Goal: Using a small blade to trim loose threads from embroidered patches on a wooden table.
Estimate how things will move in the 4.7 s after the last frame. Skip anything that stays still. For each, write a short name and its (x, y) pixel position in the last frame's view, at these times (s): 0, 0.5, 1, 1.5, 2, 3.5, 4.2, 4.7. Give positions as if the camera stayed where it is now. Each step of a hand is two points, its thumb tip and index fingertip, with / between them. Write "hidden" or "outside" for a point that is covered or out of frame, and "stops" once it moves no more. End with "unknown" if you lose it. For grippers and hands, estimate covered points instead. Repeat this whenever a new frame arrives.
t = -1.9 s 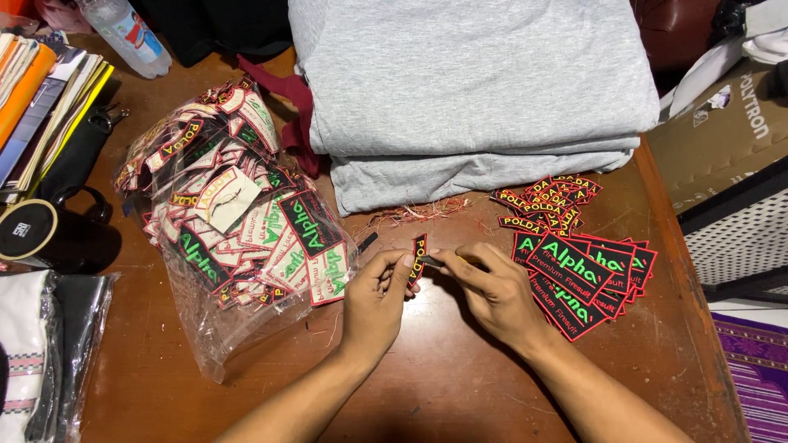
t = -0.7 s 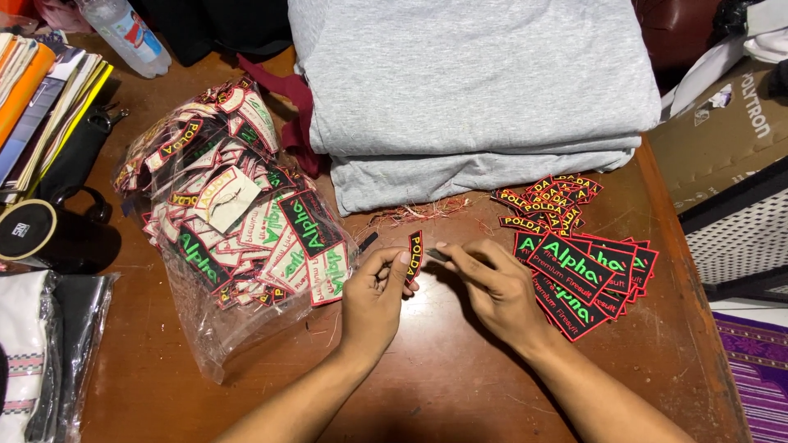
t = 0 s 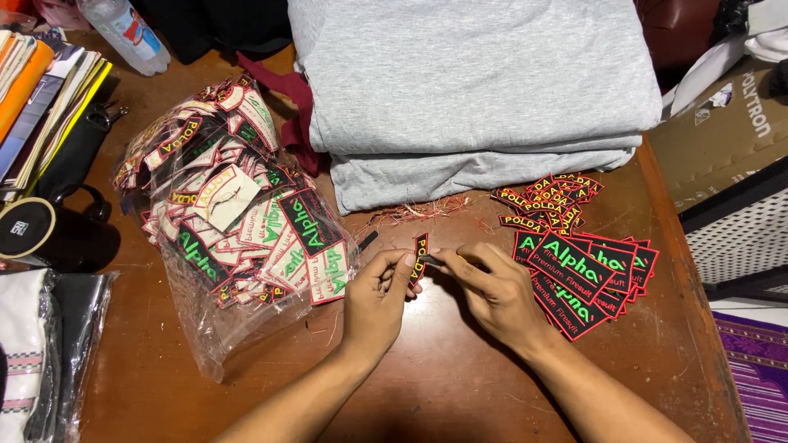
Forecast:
small curved POLDA patch: (420, 257) (416, 255) (419, 256) (419, 256) (416, 254) (418, 261) (414, 258) (405, 249)
yellow-handled thread snips: (441, 262) (445, 259) (443, 262) (443, 264) (450, 250) (444, 260) (444, 259) (455, 252)
left hand: (410, 260)/(417, 255) (406, 257)/(414, 253) (409, 258)/(416, 253) (409, 259)/(416, 254) (406, 257)/(413, 252) (411, 258)/(415, 254) (407, 257)/(412, 251) (405, 259)/(400, 232)
right hand: (449, 267)/(437, 256) (451, 264)/(436, 252) (449, 268)/(437, 257) (451, 268)/(438, 259) (456, 258)/(445, 243) (454, 267)/(439, 256) (450, 267)/(440, 251) (450, 261)/(455, 218)

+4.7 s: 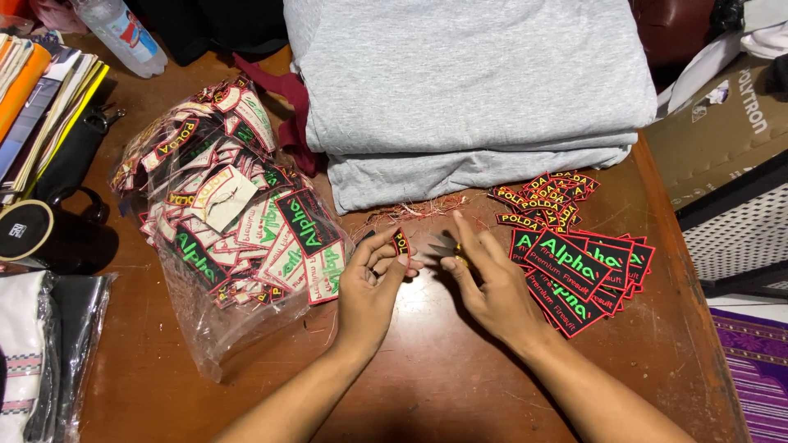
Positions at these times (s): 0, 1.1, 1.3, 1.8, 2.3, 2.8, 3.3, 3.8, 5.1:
small curved POLDA patch: (401, 247) (426, 265) (429, 262) (428, 264) (427, 265) (426, 268) (427, 269) (427, 272) (433, 268)
yellow-handled thread snips: (452, 250) (464, 268) (473, 263) (466, 276) (466, 279) (464, 279) (466, 279) (466, 282) (492, 271)
left hand: (402, 257)/(396, 231) (427, 268)/(423, 253) (421, 262)/(420, 253) (414, 259)/(426, 253) (416, 269)/(429, 259) (416, 272)/(432, 262) (417, 281)/(429, 263) (416, 281)/(432, 268) (426, 271)/(430, 266)
right hand: (447, 259)/(451, 216) (441, 269)/(442, 272) (453, 255)/(449, 266) (432, 270)/(432, 270) (445, 266)/(437, 269) (440, 267)/(435, 274) (437, 269)/(432, 273) (438, 271)/(433, 276) (465, 256)/(444, 254)

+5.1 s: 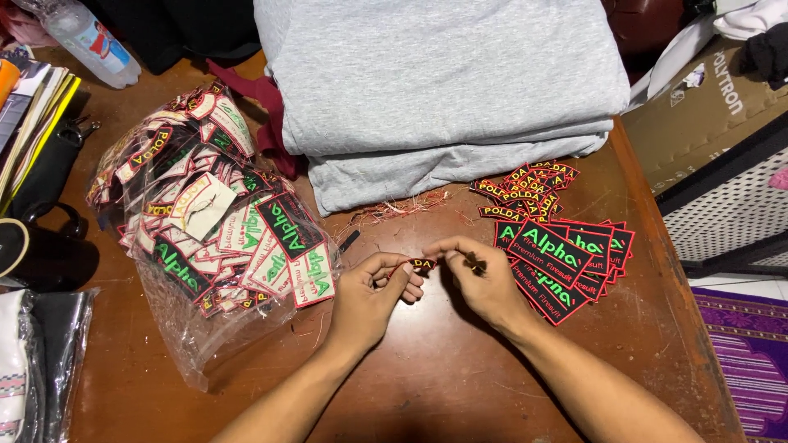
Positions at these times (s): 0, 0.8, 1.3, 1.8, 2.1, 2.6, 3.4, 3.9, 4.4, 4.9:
small curved POLDA patch: (415, 265) (414, 265) (409, 261) (414, 259) (441, 227) hidden hidden hidden hidden hidden
yellow-handled thread snips: (473, 265) (454, 276) (456, 274) (465, 264) (484, 248) (589, 209) (452, 292) (458, 286) (455, 288) (451, 293)
left hand: (409, 268)/(413, 263) (414, 264)/(418, 268) (407, 261)/(412, 265) (407, 261)/(414, 259) (386, 256)/(396, 248) (408, 270)/(418, 267) (270, 280)/(275, 253) (233, 290)/(230, 238) (315, 275)/(312, 262) (281, 252)/(269, 234)
right hand: (446, 251)/(425, 250) (426, 258)/(422, 266) (419, 266)/(413, 257) (420, 256)/(418, 250) (449, 228)/(446, 223) (569, 178)/(563, 171) (425, 273)/(423, 278) (432, 265)/(430, 271) (433, 265)/(430, 272) (425, 276)/(420, 280)

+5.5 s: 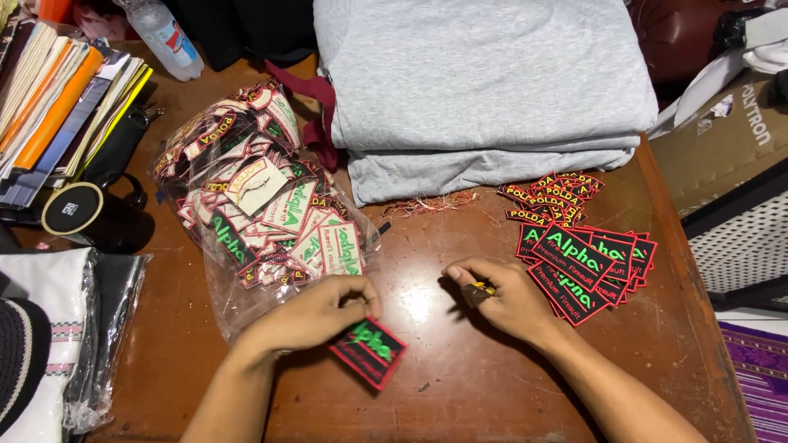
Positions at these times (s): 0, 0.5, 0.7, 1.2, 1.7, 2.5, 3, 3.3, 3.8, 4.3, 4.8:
yellow-handled thread snips: (480, 290) (488, 275) (481, 282) (477, 287) (493, 275) (501, 274) (474, 286) (470, 301) (459, 309) (466, 274) (457, 282)
black rectangular Alpha patch: (367, 348) (423, 290) (419, 301) (418, 298) (418, 297) (409, 286) (413, 292) (421, 307) (418, 313) stops
left hand: (368, 310)/(380, 318) (397, 265)/(403, 258) (416, 287)/(420, 282) (415, 283)/(420, 282) (412, 282)/(417, 282) (402, 272)/(402, 273) (410, 278)/(412, 276) (419, 291)/(428, 280) (426, 305)/(429, 297) (420, 293)/(424, 298) (420, 293)/(422, 298)
right hand: (451, 269)/(445, 277) (453, 273)/(456, 289) (448, 279)/(443, 294) (445, 281)/(438, 276) (471, 255)/(456, 248) (475, 256)/(471, 254) (451, 273)/(445, 271) (447, 283)/(449, 287) (435, 302)/(432, 303) (463, 292)/(457, 271) (463, 288)/(455, 277)

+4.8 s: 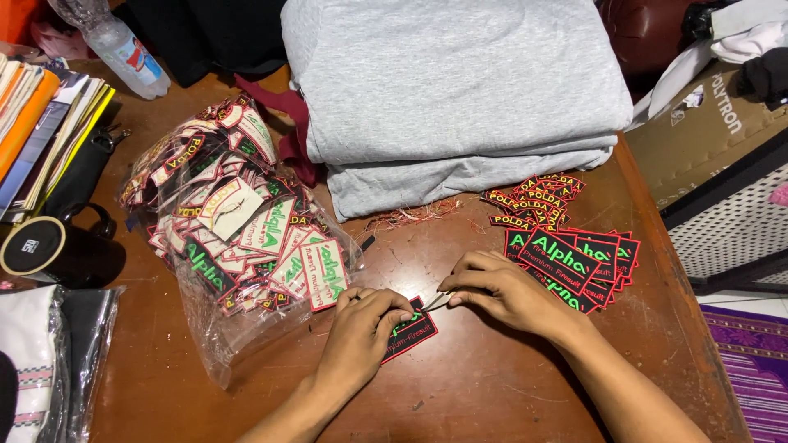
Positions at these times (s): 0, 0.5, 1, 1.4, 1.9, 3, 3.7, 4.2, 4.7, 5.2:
yellow-handled thread snips: (443, 298) (440, 306) (440, 307) (443, 297) (437, 297) (448, 270) (445, 286) (444, 291) (442, 293) (444, 285)
black rectangular Alpha patch: (400, 331) (400, 334) (400, 334) (394, 330) (395, 326) (391, 327) (387, 326) (388, 328) (391, 329) (386, 322)
left hand: (407, 311)/(409, 315) (409, 311)/(408, 317) (406, 311)/(407, 318) (396, 301)/(381, 313) (425, 331)/(382, 302) (404, 311)/(403, 300) (398, 304)/(402, 298) (400, 307)/(405, 299) (401, 305)/(405, 297) (393, 299)/(398, 290)
right hand: (450, 303)/(441, 292) (445, 310)/(437, 299) (445, 307)/(434, 300) (449, 299)/(438, 290) (444, 302)/(432, 286) (445, 288)/(443, 259) (439, 306)/(423, 290) (442, 312)/(422, 297) (432, 316)/(418, 293) (437, 304)/(425, 287)

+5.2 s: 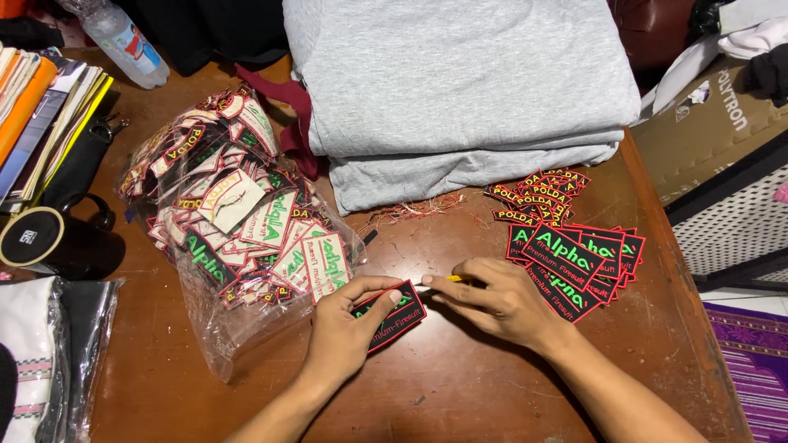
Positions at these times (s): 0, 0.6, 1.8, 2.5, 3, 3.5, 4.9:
yellow-handled thread snips: (448, 281) (446, 284) (444, 289) (445, 303) (461, 261) (439, 293) (438, 297)
right hand: (441, 299)/(430, 282) (446, 304)/(426, 288) (451, 301)/(423, 291) (447, 320)/(421, 313) (457, 279)/(441, 256) (450, 296)/(431, 283) (443, 299)/(431, 294)

